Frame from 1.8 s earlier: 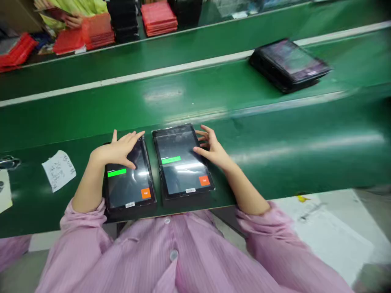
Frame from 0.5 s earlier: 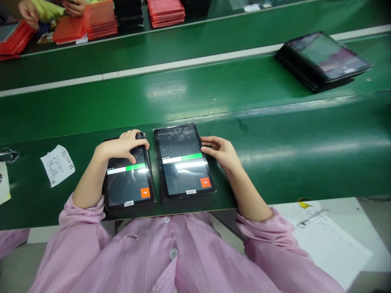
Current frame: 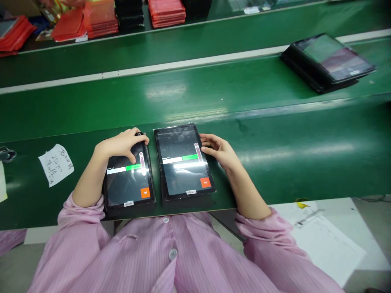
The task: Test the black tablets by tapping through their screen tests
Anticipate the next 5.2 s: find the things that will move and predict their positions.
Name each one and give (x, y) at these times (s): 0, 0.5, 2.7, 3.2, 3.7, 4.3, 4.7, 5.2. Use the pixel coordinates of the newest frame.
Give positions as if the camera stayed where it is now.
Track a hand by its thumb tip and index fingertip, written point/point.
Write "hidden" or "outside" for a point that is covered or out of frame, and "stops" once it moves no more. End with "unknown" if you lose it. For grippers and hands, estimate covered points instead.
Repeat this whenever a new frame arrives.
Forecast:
black tablet: (128, 177) (130, 134) stops
black tablet: (183, 160) (178, 124) stops
left hand: (137, 161)/(146, 146) (139, 160)/(149, 135) (178, 182)/(185, 176) (178, 181)/(186, 169) (181, 186)/(187, 173) (129, 162)/(122, 159) (129, 153)/(114, 137) (143, 103)/(146, 106)

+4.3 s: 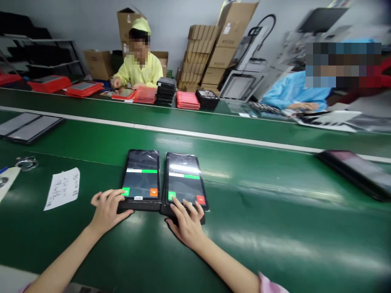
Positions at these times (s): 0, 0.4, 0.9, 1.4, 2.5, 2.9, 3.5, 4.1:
black tablet: (185, 179) (185, 179) (184, 182) (186, 181) (183, 178) (194, 177) (154, 173) (150, 176)
left hand: (130, 204)/(125, 199) (135, 195)/(128, 175) (160, 154)/(161, 156) (163, 156)/(160, 158) (113, 150)/(125, 146) (113, 151)/(125, 145) (126, 150)/(136, 146) (133, 142)/(146, 145)
right hand: (171, 215)/(170, 204) (195, 190)/(201, 177) (199, 164)/(196, 163) (198, 165)/(197, 162) (197, 161)/(191, 168) (203, 166)/(200, 168) unknown

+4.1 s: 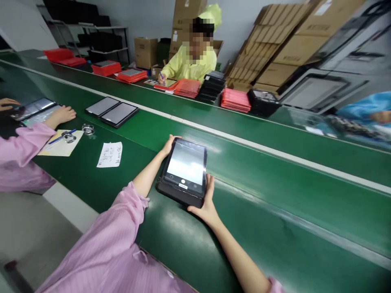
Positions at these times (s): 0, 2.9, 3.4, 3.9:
black tablet: (186, 166) (215, 138) (273, 173) (273, 173)
black tablet: (120, 113) hidden (162, 126) (184, 163)
right hand: (189, 204)/(213, 176) (206, 164)/(224, 157) (197, 164)/(202, 156) (206, 164)/(194, 165)

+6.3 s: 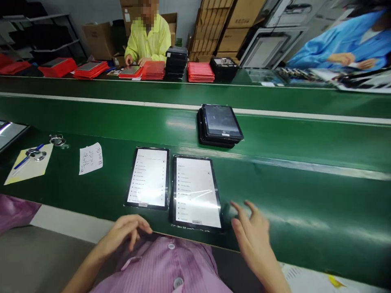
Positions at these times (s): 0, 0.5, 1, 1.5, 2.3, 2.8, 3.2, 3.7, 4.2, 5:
left hand: (140, 214)/(147, 219) (134, 197)/(135, 181) (126, 189)/(130, 174) (130, 189)/(133, 178) (137, 183)/(137, 169) (122, 179)/(128, 165) (121, 179)/(129, 166) (125, 181)/(134, 169) (159, 151)/(160, 146) (164, 156)/(165, 150)

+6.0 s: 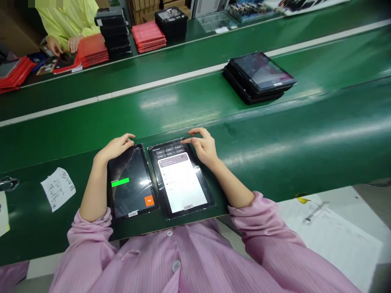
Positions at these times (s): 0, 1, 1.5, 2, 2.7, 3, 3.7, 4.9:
left hand: (134, 143)/(136, 138) (139, 137)/(142, 146) (139, 133)/(138, 146) (151, 155)/(152, 143) (153, 156)/(155, 145) (138, 146)/(139, 141) (131, 165)/(139, 139) (134, 174)/(146, 152)
right hand: (192, 138)/(181, 143) (194, 138)/(182, 142) (195, 134)/(185, 139) (187, 134)/(184, 141) (196, 130)/(182, 133) (186, 140)/(178, 143) (183, 174)/(177, 134) (192, 160)/(194, 153)

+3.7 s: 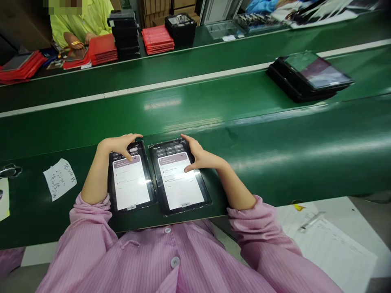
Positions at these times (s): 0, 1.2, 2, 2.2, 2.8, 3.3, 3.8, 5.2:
left hand: (133, 161)/(142, 137) (134, 170)/(147, 150) (134, 169)/(147, 153) (135, 169)/(147, 154) (137, 168)/(148, 147) (100, 138)/(109, 140) (95, 143)/(101, 143) (109, 163)/(108, 151)
right hand: (183, 173)/(180, 134) (193, 160)/(195, 154) (193, 160)/(192, 152) (193, 161)/(192, 151) (193, 157)/(194, 148) (204, 132)/(208, 126) (202, 133)/(204, 128) (207, 140)/(204, 136)

